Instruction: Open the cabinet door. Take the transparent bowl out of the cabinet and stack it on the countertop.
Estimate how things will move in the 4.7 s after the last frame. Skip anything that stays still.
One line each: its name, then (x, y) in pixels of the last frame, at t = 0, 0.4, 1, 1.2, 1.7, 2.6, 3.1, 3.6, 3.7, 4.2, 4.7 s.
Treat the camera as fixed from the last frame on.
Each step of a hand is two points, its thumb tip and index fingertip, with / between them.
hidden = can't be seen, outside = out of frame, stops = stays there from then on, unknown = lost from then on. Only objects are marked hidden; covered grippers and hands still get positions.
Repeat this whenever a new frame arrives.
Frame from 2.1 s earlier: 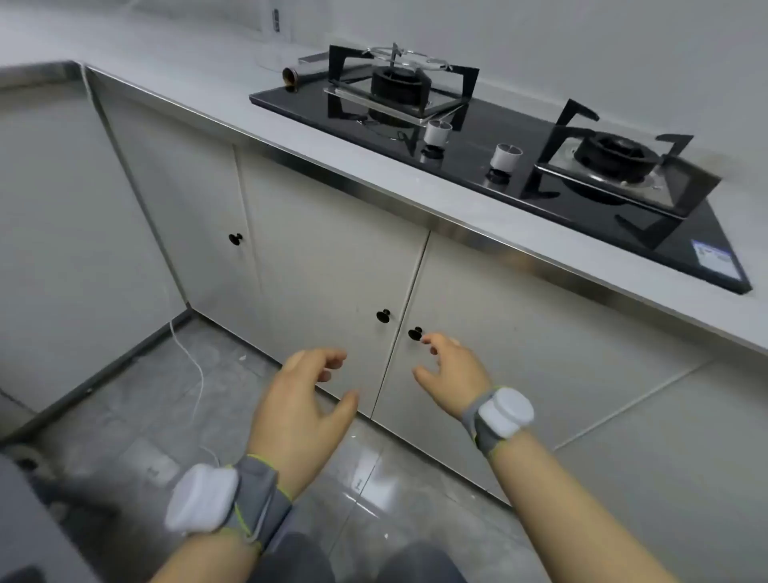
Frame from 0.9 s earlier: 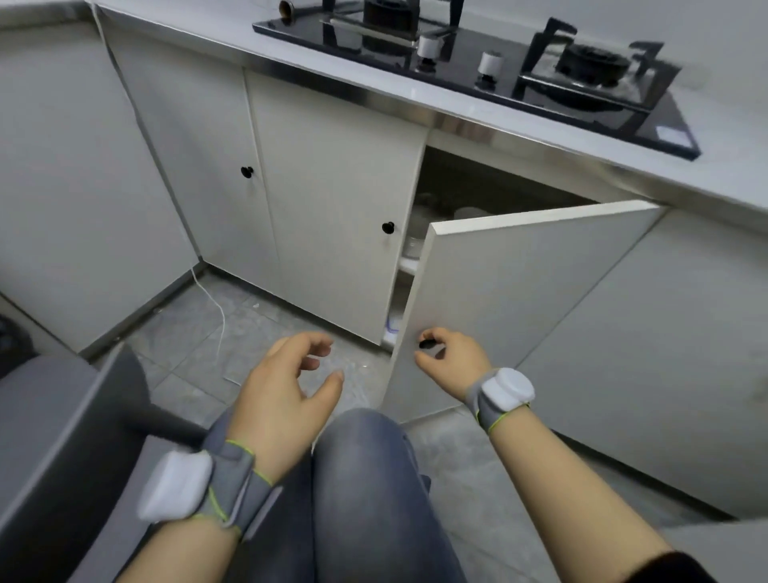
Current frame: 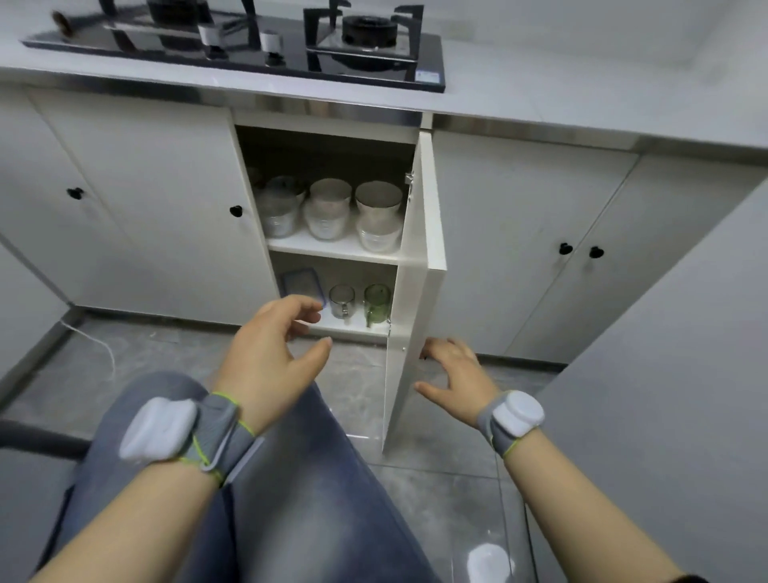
white cabinet door with black knob: (414, 295) (432, 268) stops
white cabinet door with black knob: (168, 216) (168, 216) (168, 216) (168, 216) (168, 216) (166, 223) (131, 269) (60, 287) (32, 291) stops
left hand: (329, 340)/(327, 309) (275, 331)/(275, 297) (158, 299)/(153, 269) (159, 271)/(153, 243) (226, 218)/(221, 205) (220, 237)/(190, 241) (101, 268)/(100, 278) (90, 253)/(95, 267) (106, 256)/(106, 267) (181, 241)/(175, 247) (272, 232)/(265, 237)
right hand: (413, 383)/(418, 361) (392, 387)/(395, 377) (271, 294)/(271, 283) (266, 260)/(259, 249) (267, 215)/(263, 207) (263, 234)/(257, 223) (217, 248)/(212, 240) (207, 244)/(202, 236) (214, 242)/(207, 233) (277, 236)/(276, 230) (353, 223)/(354, 246)

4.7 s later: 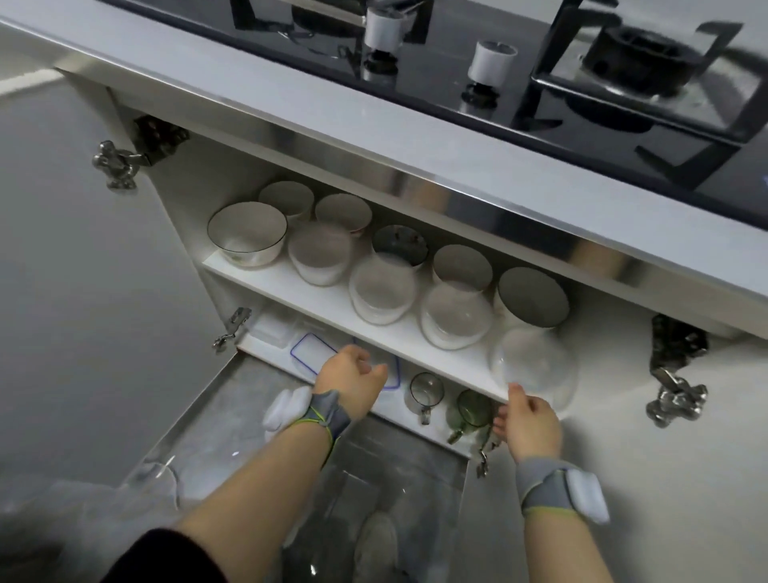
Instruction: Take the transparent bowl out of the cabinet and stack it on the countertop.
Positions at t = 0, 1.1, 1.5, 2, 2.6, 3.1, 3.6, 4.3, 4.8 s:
transparent plastic bowl: (533, 367) (540, 371) (531, 400) (575, 445) outside hidden hidden hidden hidden
transparent plastic bowl: (455, 316) (457, 332) (394, 376) (351, 416) (536, 206) hidden hidden hidden hidden
left hand: (381, 362)/(366, 355) (438, 349)/(440, 345) (373, 406)/(381, 382) (315, 470)/(331, 417) (489, 251)/(519, 201) unknown
right hand: (509, 376)/(495, 402) (534, 399)/(530, 396) (524, 434)/(511, 423) (566, 500)/(539, 467) outside unknown

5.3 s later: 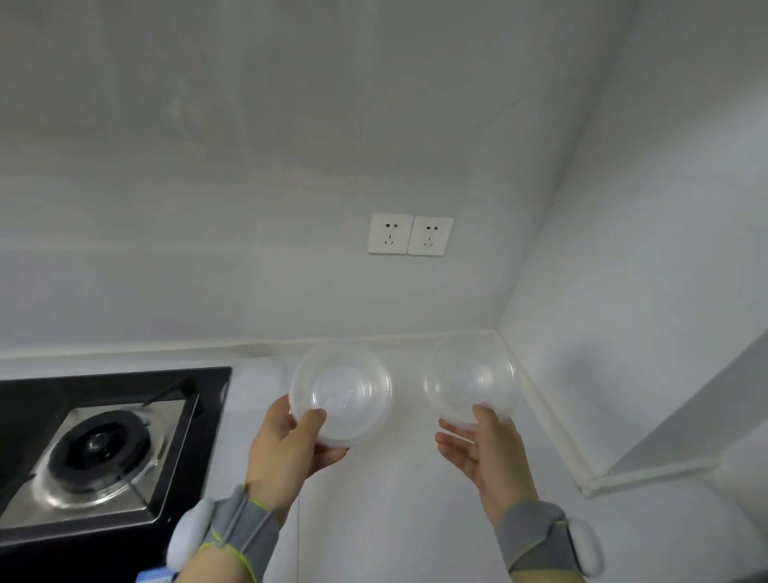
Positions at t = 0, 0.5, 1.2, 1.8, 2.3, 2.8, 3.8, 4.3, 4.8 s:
transparent plastic bowl: (470, 380) (498, 351) (492, 337) (489, 337) (488, 335) (488, 335) hidden hidden hidden
transparent plastic bowl: (341, 392) (391, 341) (414, 337) (415, 345) (434, 342) (478, 328) (491, 342) stops
left hand: (321, 414)/(318, 393) (376, 347)/(373, 338) (404, 341)/(401, 335) (406, 348)/(403, 343) (426, 344)/(420, 340) (466, 332)/(466, 330) (475, 332)/(468, 335) (475, 337)/(463, 343) (423, 357)/(420, 355)
right hand: (470, 408)/(459, 399) (500, 374)/(491, 374) (493, 355)/(493, 362) (488, 354)/(484, 360) (494, 383)/(489, 387) (502, 396)/(495, 401) (501, 397)/(497, 400) (502, 395)/(497, 400) (485, 377)/(479, 382)

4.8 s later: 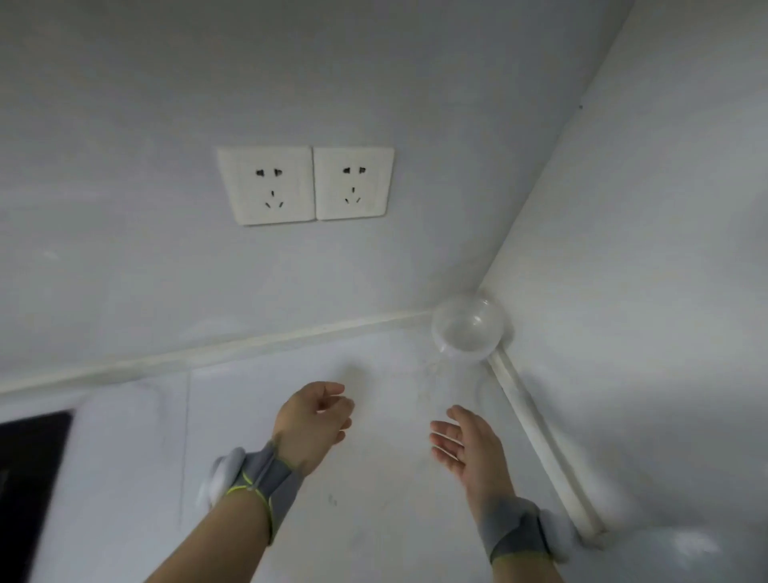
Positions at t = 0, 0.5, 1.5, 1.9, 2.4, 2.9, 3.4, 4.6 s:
left hand: (347, 404)/(344, 393) outside/(108, 576) unknown
right hand: (450, 412)/(442, 414) (299, 564)/(294, 550) unknown

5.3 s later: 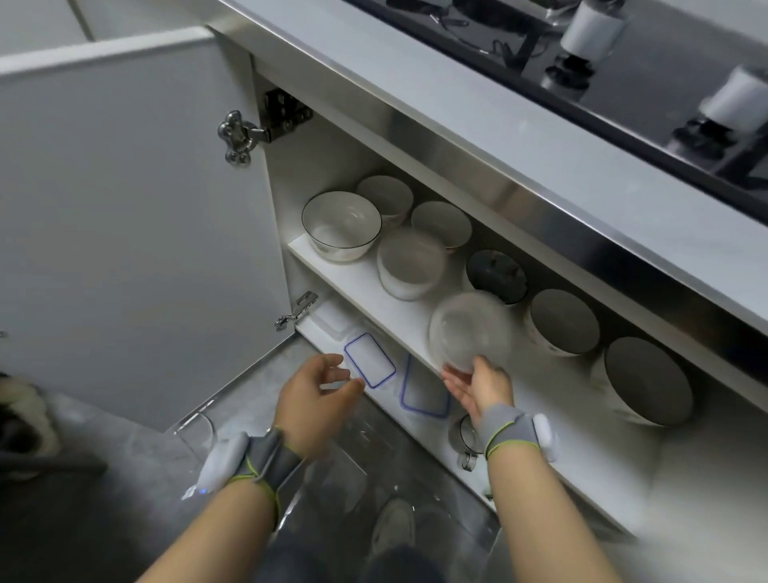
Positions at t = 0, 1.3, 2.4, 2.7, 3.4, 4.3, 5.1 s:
transparent plastic bowl: (470, 332) (505, 403) outside hidden hidden hidden hidden
transparent plastic bowl: (410, 262) (379, 322) (391, 144) hidden hidden hidden hidden
left hand: (360, 380)/(345, 359) (359, 351)/(357, 327) (304, 278)/(334, 224) unknown
right hand: (470, 362)/(462, 359) (500, 446)/(486, 432) (766, 500)/(736, 502) unknown

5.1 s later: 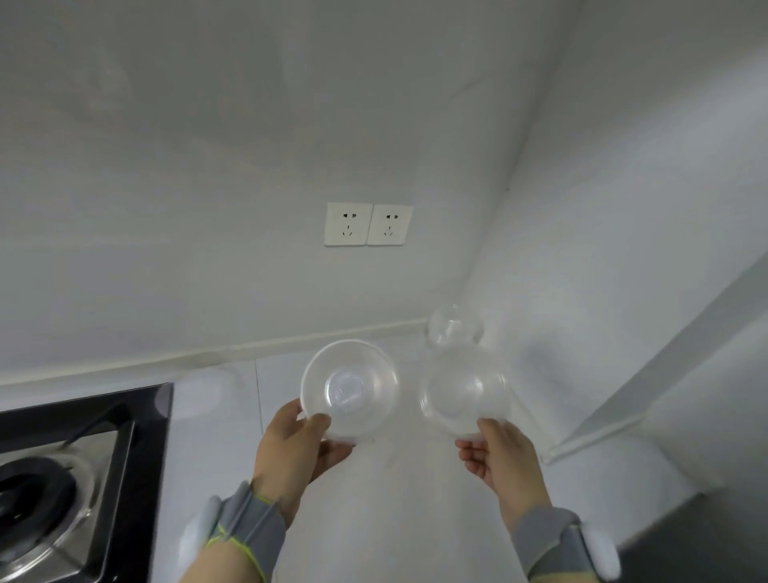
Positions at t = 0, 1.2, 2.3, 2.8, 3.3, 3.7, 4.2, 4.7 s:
transparent plastic bowl: (464, 389) (467, 291) (470, 300) hidden hidden hidden hidden hidden
transparent plastic bowl: (350, 389) (395, 323) (452, 289) (460, 304) (465, 305) (463, 309) stops
left hand: (328, 421)/(329, 399) (386, 331)/(383, 325) (439, 296)/(442, 292) (454, 300)/(437, 300) (486, 315)/(469, 278) (482, 318)/(466, 282) (469, 313)/(448, 276) (383, 348)/(350, 308)
right hand: (479, 425)/(467, 428) (474, 315)/(472, 317) (487, 372)/(488, 371) (488, 373)/(489, 370) (492, 377)/(493, 374) (490, 378)/(490, 377) (493, 359)/(492, 356) (436, 347)/(434, 342)

